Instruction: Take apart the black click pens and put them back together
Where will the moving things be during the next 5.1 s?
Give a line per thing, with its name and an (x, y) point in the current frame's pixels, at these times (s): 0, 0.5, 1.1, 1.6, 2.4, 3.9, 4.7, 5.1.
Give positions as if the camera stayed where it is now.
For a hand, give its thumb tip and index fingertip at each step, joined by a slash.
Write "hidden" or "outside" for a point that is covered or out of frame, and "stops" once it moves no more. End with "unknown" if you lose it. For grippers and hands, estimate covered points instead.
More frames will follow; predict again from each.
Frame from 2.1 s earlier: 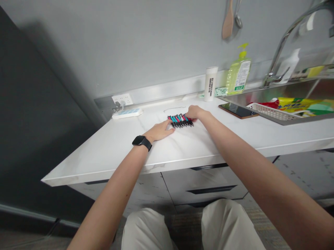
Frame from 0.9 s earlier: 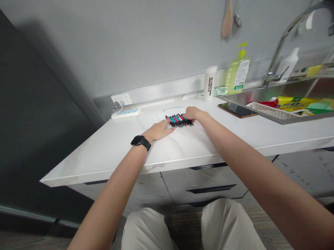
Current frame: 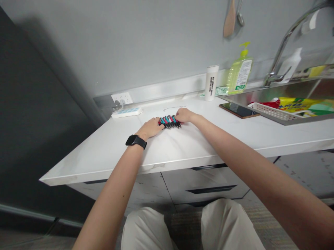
bunch of pink and teal click pens: (170, 122) (161, 124) (159, 124) (156, 124) (156, 125) (151, 126) (150, 126) (146, 124)
left hand: (162, 125)/(161, 124) (153, 124)/(152, 124) (151, 125)/(152, 125) (152, 126)/(154, 128) (151, 125)/(152, 127) (139, 128)/(142, 126) (142, 124)/(142, 124) (152, 125)/(153, 127)
right hand: (177, 118)/(177, 121) (168, 122)/(167, 124) (166, 124)/(165, 125) (166, 126)/(162, 127) (166, 126)/(161, 129) (161, 133)/(156, 128) (159, 133)/(153, 131) (159, 133)/(152, 129)

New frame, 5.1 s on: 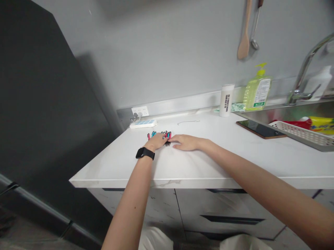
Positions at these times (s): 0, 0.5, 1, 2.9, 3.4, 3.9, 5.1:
left hand: (168, 137)/(168, 140) (160, 138)/(160, 139) unknown
right hand: (174, 146)/(167, 142) (172, 145)/(167, 143) (170, 147)/(165, 144) (167, 142)/(160, 141) stops

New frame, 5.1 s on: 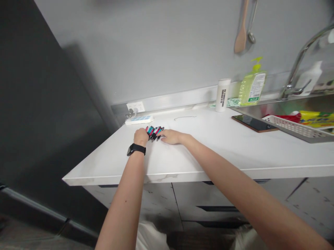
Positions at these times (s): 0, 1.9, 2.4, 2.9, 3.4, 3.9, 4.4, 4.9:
right hand: (162, 139)/(156, 137) (154, 138)/(156, 134) (154, 139)/(155, 134) (154, 138)/(155, 135) (157, 137)/(159, 136) (154, 139)/(156, 135) (156, 138)/(156, 138) (157, 138)/(157, 139)

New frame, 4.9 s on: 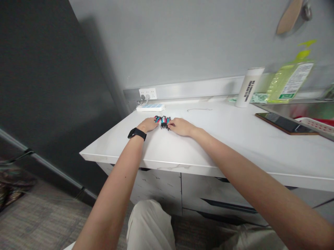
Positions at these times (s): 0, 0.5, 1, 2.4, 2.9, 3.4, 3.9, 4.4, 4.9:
bunch of pink and teal click pens: (162, 122) (163, 122) (162, 121) (154, 117) (153, 117) (157, 118) stops
left hand: (158, 124)/(157, 122) (166, 124)/(168, 122) (167, 125)/(168, 126) (166, 122)/(168, 123) (167, 124)/(168, 126) (162, 122)/(164, 125) (167, 127)/(164, 128) (170, 126)/(167, 130) (167, 129)/(165, 135)
right hand: (169, 126)/(168, 128) (167, 129)/(164, 126) (169, 129)/(165, 125) (171, 129)/(167, 129) (172, 128)/(168, 129) (174, 127)/(170, 129) (187, 144)/(182, 141) (185, 146)/(181, 141) (185, 146)/(182, 141)

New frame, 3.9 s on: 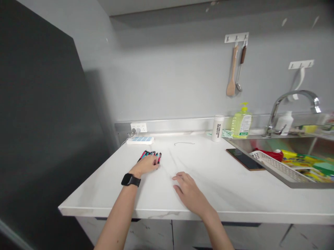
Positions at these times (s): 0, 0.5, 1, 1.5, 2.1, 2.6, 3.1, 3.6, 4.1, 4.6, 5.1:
pink click pen barrel: (159, 158) (163, 158) (159, 163) (166, 165) (175, 156) (186, 145) (180, 146) (179, 151) stops
left hand: (158, 165)/(156, 166) (161, 164)/(158, 168) (158, 168)/(156, 174) (161, 172)/(158, 178) (169, 163)/(167, 166) (180, 158)/(180, 155) (174, 158)/(173, 159) (176, 161)/(171, 165) (179, 163)/(172, 169) (177, 160)/(173, 164) (179, 160)/(175, 160)
right hand: (177, 186)/(173, 181) (176, 187)/(172, 181) (175, 188)/(172, 181) (179, 181)/(176, 183) (176, 164)/(175, 169) (183, 159)/(177, 154) (174, 148)/(176, 157) (172, 153)/(175, 157) (174, 152)/(175, 154) (176, 147)/(180, 148) (176, 148)/(181, 150)

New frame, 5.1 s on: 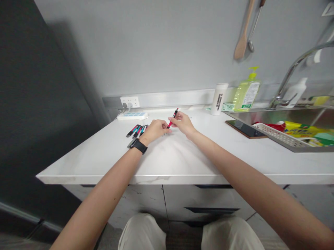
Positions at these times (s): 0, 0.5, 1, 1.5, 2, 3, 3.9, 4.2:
left hand: (172, 131)/(168, 131) (169, 132)/(169, 134) (169, 131)/(168, 131) (169, 132)/(167, 131) (169, 133)/(167, 132) (163, 129)/(167, 131) (166, 131)/(167, 131) (167, 131)/(166, 129)
right hand: (169, 118)/(175, 119) (170, 121)/(169, 120) (171, 116)/(172, 116) (172, 116)/(174, 117) (172, 119)/(175, 116) (176, 118)/(178, 116) (175, 122)/(177, 118) (175, 123)/(178, 115)

